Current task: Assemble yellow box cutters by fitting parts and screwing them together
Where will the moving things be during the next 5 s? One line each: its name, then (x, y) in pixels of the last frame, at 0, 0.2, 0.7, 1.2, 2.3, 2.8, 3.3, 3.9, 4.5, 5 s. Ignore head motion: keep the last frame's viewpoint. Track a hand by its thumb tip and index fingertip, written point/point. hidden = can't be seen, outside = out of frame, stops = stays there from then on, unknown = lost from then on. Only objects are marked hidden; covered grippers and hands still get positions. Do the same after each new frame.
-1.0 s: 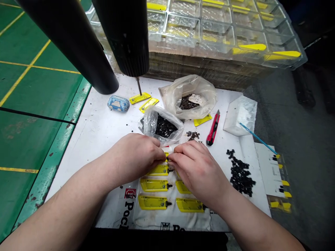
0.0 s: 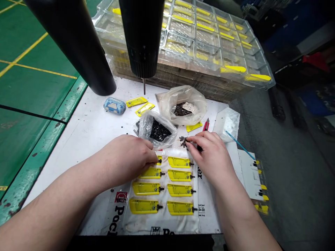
red utility knife: (206, 127) (206, 127) (206, 127) (206, 127) (206, 127) (206, 127) (210, 137) (225, 132) (216, 169) (209, 175)
small dark metal spring: hidden hidden hidden (181, 157) (186, 168) (180, 159) (185, 168) (175, 144) (176, 142) (177, 154)
left hand: (151, 161)/(150, 168) (150, 161)/(146, 168) (164, 157)/(168, 160) (185, 158)/(181, 164) (190, 171)/(182, 171) (181, 160)/(178, 161) (185, 173)/(184, 168) (170, 140)/(168, 146) (174, 138)/(171, 145) (175, 148)/(176, 154)
right hand: (188, 142)/(186, 140) (188, 142)/(186, 140) (194, 142)/(192, 141) (186, 163)/(183, 155) (188, 174)/(189, 162) (200, 141)/(200, 137) (202, 140)/(204, 143) (210, 143)/(216, 124) (188, 171)/(186, 163) (196, 180)/(194, 168)

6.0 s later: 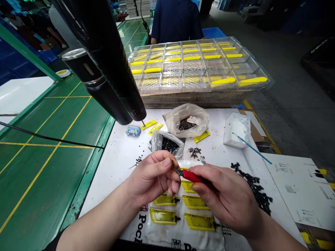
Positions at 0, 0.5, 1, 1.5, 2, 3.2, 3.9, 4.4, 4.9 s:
small dark metal spring: (174, 165) (174, 167) (175, 166) (176, 163) (175, 162) (175, 157) (176, 161) stops
left hand: (169, 160)/(175, 166) (169, 162)/(174, 164) (169, 161)/(173, 164) (171, 160)/(175, 162) (171, 160)/(174, 160) (173, 159)/(175, 156) (173, 161)/(176, 158) (172, 161)/(176, 158) (174, 162)/(178, 160)
right hand: (197, 187)/(192, 177) (194, 185)/(190, 176) (194, 184)/(190, 177) (194, 182)/(192, 173) (193, 182)/(192, 171) (191, 185)/(187, 173) (188, 184)/(179, 174) stops

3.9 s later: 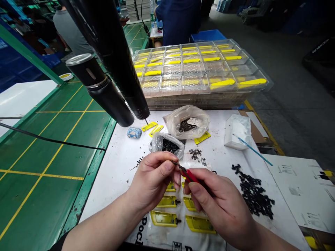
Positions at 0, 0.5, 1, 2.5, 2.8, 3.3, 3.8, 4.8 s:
red utility knife: (195, 179) (195, 179) (195, 179) (218, 143) (216, 139) (220, 146) stops
small dark metal spring: (176, 163) (176, 163) (176, 164) hidden hidden (189, 176) (190, 180) (192, 172)
left hand: (173, 163)/(176, 160) (173, 163)/(176, 160) (174, 164)/(178, 162) (180, 159)/(179, 162) (185, 163)/(183, 168) (194, 181)/(192, 185) (189, 180)/(191, 185) (189, 173)/(187, 178)
right hand: (189, 186)/(179, 176) (189, 187)/(180, 177) (190, 186)/(181, 175) (221, 154)/(214, 145) (216, 154)/(212, 147) (191, 184)/(185, 176) (193, 186)/(188, 175) (195, 175)/(194, 169)

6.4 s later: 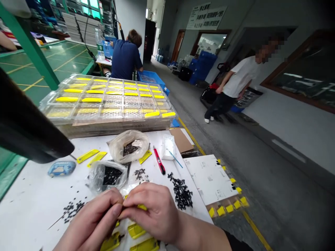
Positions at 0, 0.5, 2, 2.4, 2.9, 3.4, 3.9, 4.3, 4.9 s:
left hand: (125, 207)/(123, 220) (99, 218)/(100, 219) (108, 244)/(110, 234) (110, 243)/(112, 232) (111, 245)/(114, 227) outside/(115, 226) outside/(116, 226) outside/(116, 225) outside/(115, 226)
right hand: (120, 220)/(122, 209) (129, 210)/(122, 209) (119, 223)/(116, 224) (119, 223)/(117, 224) (119, 223)/(117, 225) (125, 218)/(124, 219) (125, 218)/(126, 220) (121, 224)/(121, 225) (141, 190)/(139, 189)

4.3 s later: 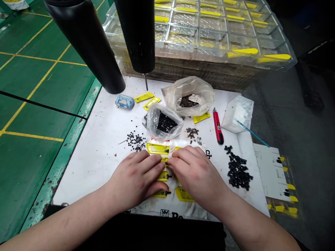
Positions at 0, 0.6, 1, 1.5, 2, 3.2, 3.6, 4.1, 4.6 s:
left hand: (170, 189)/(166, 165) (168, 187)/(165, 165) (167, 188)/(165, 166) (162, 183)/(161, 168) (159, 179)/(155, 174) (157, 180)/(161, 180) (165, 195)/(157, 184) stops
right hand: (170, 166)/(169, 166) (195, 147)/(191, 145) (193, 145)/(192, 143) (190, 147)/(187, 149) (162, 175)/(157, 175) (169, 182)/(158, 179) (170, 178)/(168, 178) (169, 179)/(168, 181) (168, 180)/(165, 179)

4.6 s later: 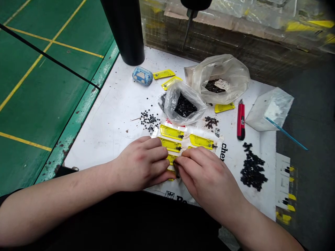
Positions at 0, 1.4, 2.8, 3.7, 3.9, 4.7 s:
left hand: (174, 177)/(166, 166) (176, 178)/(172, 165) (173, 172)/(174, 166) (174, 175)/(174, 167) (174, 175)/(174, 167) (188, 177)/(189, 183)
right hand: (179, 164)/(175, 163) (183, 163)/(182, 165) (217, 128)/(214, 127) (216, 127)/(212, 126) (214, 125)/(211, 124) (205, 169)/(206, 166)

